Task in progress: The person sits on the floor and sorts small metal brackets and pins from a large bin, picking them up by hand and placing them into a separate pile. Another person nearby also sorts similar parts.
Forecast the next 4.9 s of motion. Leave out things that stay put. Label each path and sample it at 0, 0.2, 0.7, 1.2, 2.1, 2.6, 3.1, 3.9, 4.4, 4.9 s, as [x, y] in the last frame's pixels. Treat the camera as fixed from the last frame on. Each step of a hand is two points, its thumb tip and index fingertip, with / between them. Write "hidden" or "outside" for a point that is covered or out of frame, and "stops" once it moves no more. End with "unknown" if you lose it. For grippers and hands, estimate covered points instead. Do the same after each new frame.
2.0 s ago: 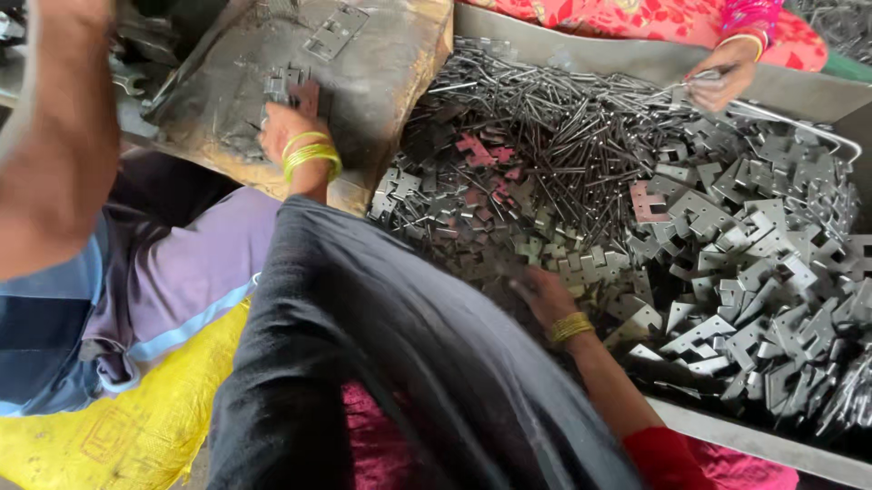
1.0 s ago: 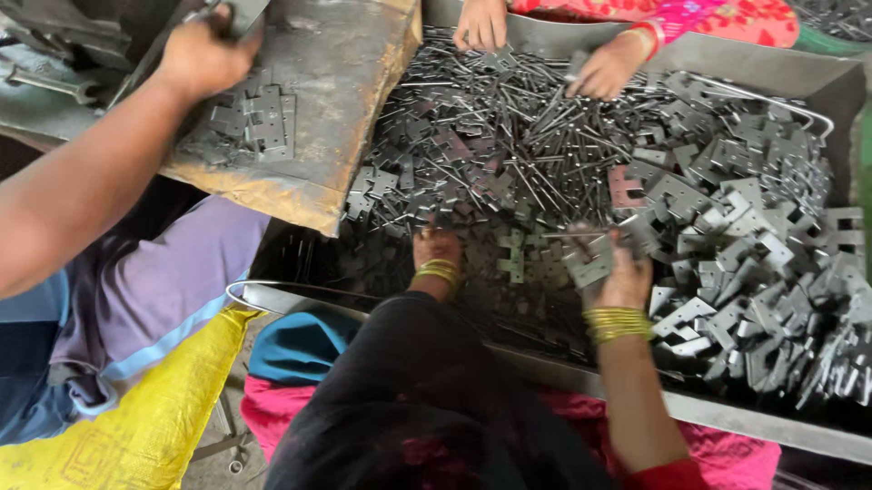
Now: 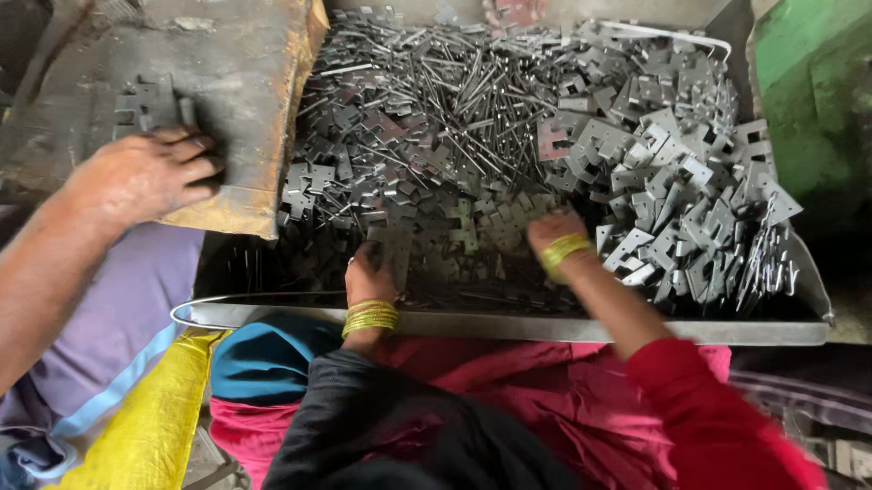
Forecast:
steel hinge with pin: [391, 252] [398, 254] [404, 233] [368, 236] [207, 120] [191, 142] [191, 142] [191, 142] hidden hidden
steel hinge with pin: hidden hidden [524, 214] [496, 206] [480, 218] [503, 213] [528, 208] [471, 239] [378, 239] [373, 234]
left hand: [394, 253]/[377, 240] [397, 259]/[367, 243] [394, 236]/[389, 222] [365, 242]/[344, 221] [204, 123]/[172, 114] [363, 208]/[354, 195] [428, 224]/[415, 215] [456, 254]/[432, 238] [381, 250]/[365, 229] [386, 246]/[369, 224]
right hand: [524, 243]/[535, 234] [564, 253]/[564, 254] [528, 229]/[533, 214] [492, 236]/[494, 223] [483, 227]/[486, 213] [454, 253]/[447, 250] [519, 218]/[520, 214] [481, 215]/[468, 233] [514, 200]/[515, 193] [503, 235]/[499, 224]

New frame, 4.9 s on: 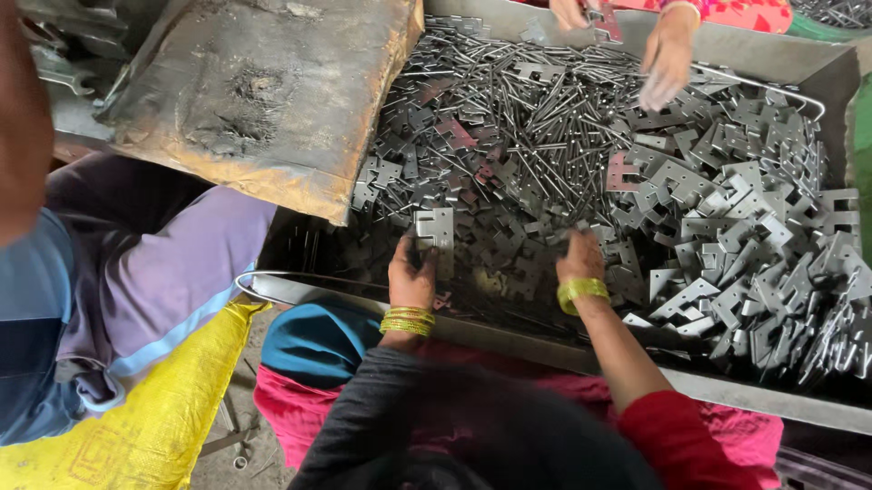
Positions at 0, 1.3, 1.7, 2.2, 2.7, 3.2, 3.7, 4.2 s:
steel hinge with pin: [435, 238] [291, 108] [291, 108] [291, 108] [291, 108] [291, 108] hidden hidden
steel hinge with pin: [570, 235] [475, 217] [473, 255] [516, 252] [622, 262] [503, 262] [433, 246] [426, 231]
left hand: [435, 251]/[422, 226] [437, 222]/[432, 197] [444, 265]/[442, 232] [442, 234]/[437, 222] [491, 209]/[490, 191] [475, 236]/[468, 230] [429, 254]/[418, 239] [425, 241]/[411, 231]
right hand: [549, 259]/[547, 248] [473, 242]/[484, 188] [478, 235]/[469, 225] [513, 264]/[509, 252] [641, 247]/[634, 241] [532, 237]/[517, 245] [482, 226]/[499, 237] [519, 222]/[528, 224]

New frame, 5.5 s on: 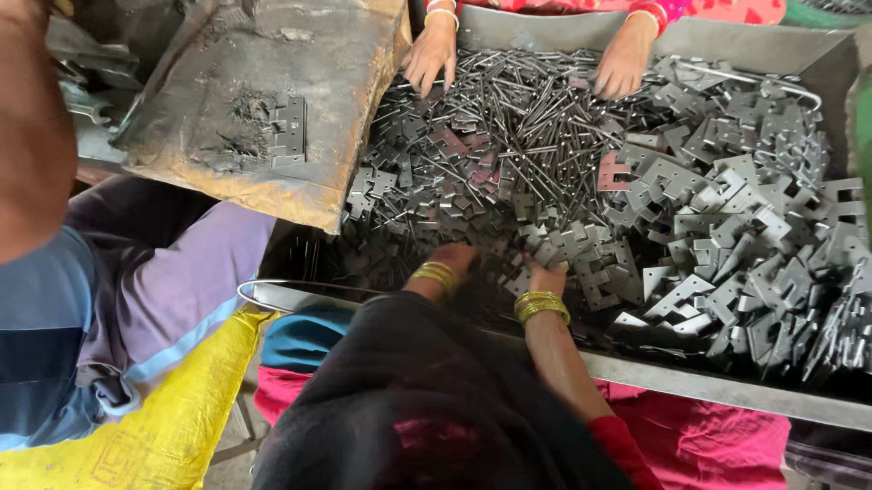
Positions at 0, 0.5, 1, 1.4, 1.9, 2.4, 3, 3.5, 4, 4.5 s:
steel hinge with pin: [534, 261] [514, 264] [466, 251] [403, 231] [409, 229] [282, 111] [282, 127] hidden hidden hidden
steel hinge with pin: hidden hidden hidden hidden hidden hidden [528, 237] [490, 250] [440, 241] [438, 237]
left hand: [481, 264]/[480, 252] [476, 209]/[461, 204] [452, 247]/[450, 229] [409, 243]/[386, 229] [414, 245]/[391, 224] [294, 139]/[268, 119] [452, 231]/[445, 232] [473, 232]/[464, 223] [458, 250]/[445, 237] [450, 251]/[429, 229]
right hand: [526, 246]/[536, 238] [532, 232]/[533, 233] [507, 244]/[516, 246] [577, 249]/[588, 238] [511, 286]/[513, 277] [411, 222]/[439, 199] [525, 219]/[522, 217] [521, 234]/[532, 239] [490, 212]/[513, 210] [581, 251]/[581, 239]

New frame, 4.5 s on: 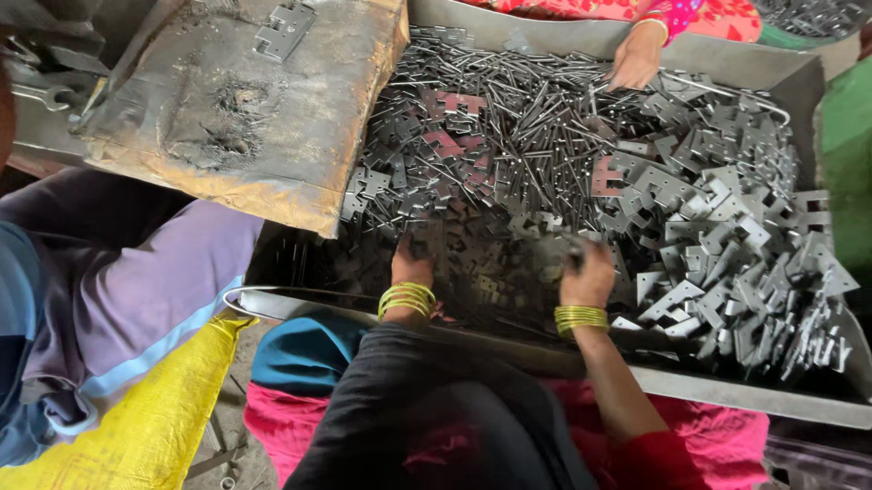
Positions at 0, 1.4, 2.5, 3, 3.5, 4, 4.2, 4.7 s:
steel hinge with pin: [425, 238] [277, 129] [277, 129] hidden hidden hidden hidden hidden
steel hinge with pin: hidden hidden [551, 288] [540, 287] [520, 297] [523, 288] [515, 282] [514, 283]
left hand: [435, 252]/[413, 230] [394, 280]/[387, 254] [467, 227]/[466, 224] [465, 271]/[462, 265] [445, 220]/[445, 215] [448, 232]/[436, 216] [480, 236]/[454, 222] [515, 250]/[503, 242]
right hand: [565, 253]/[565, 241] [489, 241]/[497, 233] [553, 268]/[551, 270] [548, 265]/[549, 269] [538, 273]/[535, 275] [531, 263]/[531, 263] [534, 263]/[532, 261] [552, 264]/[525, 276]

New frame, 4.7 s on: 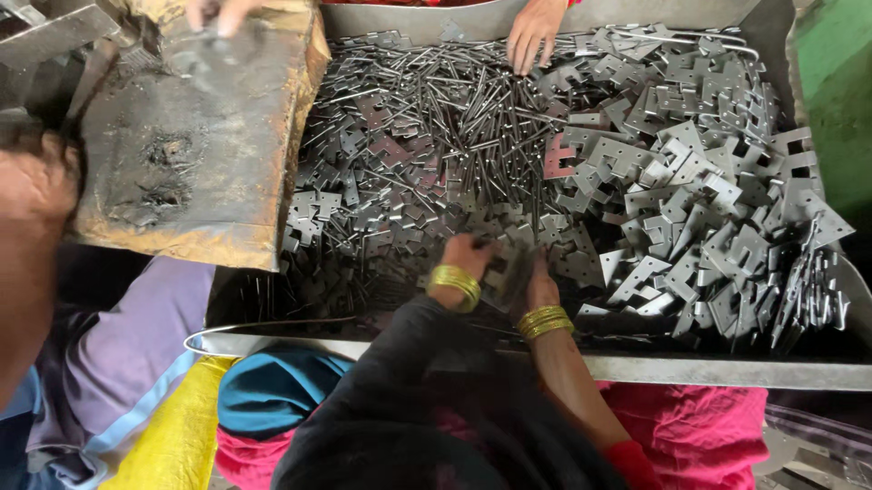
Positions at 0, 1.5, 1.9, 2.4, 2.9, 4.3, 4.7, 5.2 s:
steel hinge with pin: [507, 272] [302, 220] [204, 154] [192, 176] stops
steel hinge with pin: hidden hidden hidden hidden [501, 233] [407, 246] [330, 180] [234, 122]
left hand: [494, 241]/[483, 234] [321, 223]/[305, 207] [221, 158]/[181, 139] [428, 260]/[428, 250] [391, 261]/[372, 247] [406, 254]/[398, 236] [331, 193]/[306, 171] [330, 180]/[319, 160]
right hand: [538, 247]/[515, 263] [525, 260]/[533, 228] [538, 275]/[531, 258] [498, 247]/[499, 236] [492, 239]/[506, 219] [554, 243]/[560, 241] [536, 263]/[538, 249] [555, 225]/[557, 212]

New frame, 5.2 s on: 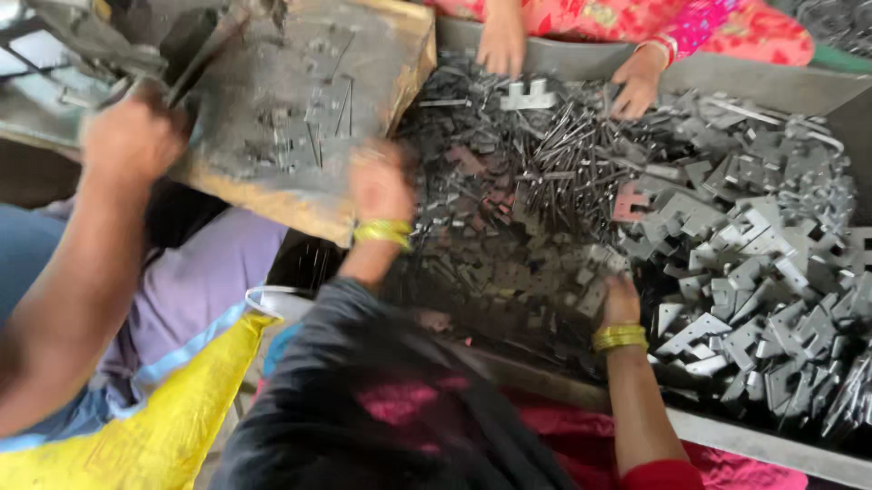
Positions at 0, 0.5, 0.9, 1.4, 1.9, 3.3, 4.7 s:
steel hinge with pin: [602, 272] [558, 293] [558, 296] [506, 289] [418, 257] [312, 109] [312, 109]
left hand: [400, 178]/[394, 158] [440, 271]/[449, 263] [479, 290]/[484, 283] [503, 288]/[487, 266] [422, 265]/[408, 248] [368, 162]/[336, 130] [445, 225]/[442, 207]
right hand: [600, 270]/[604, 258] [570, 274]/[570, 270] [567, 272]/[574, 265] [524, 265]/[528, 276] [520, 274]/[512, 259] [596, 258]/[600, 260] [572, 277]/[585, 272]

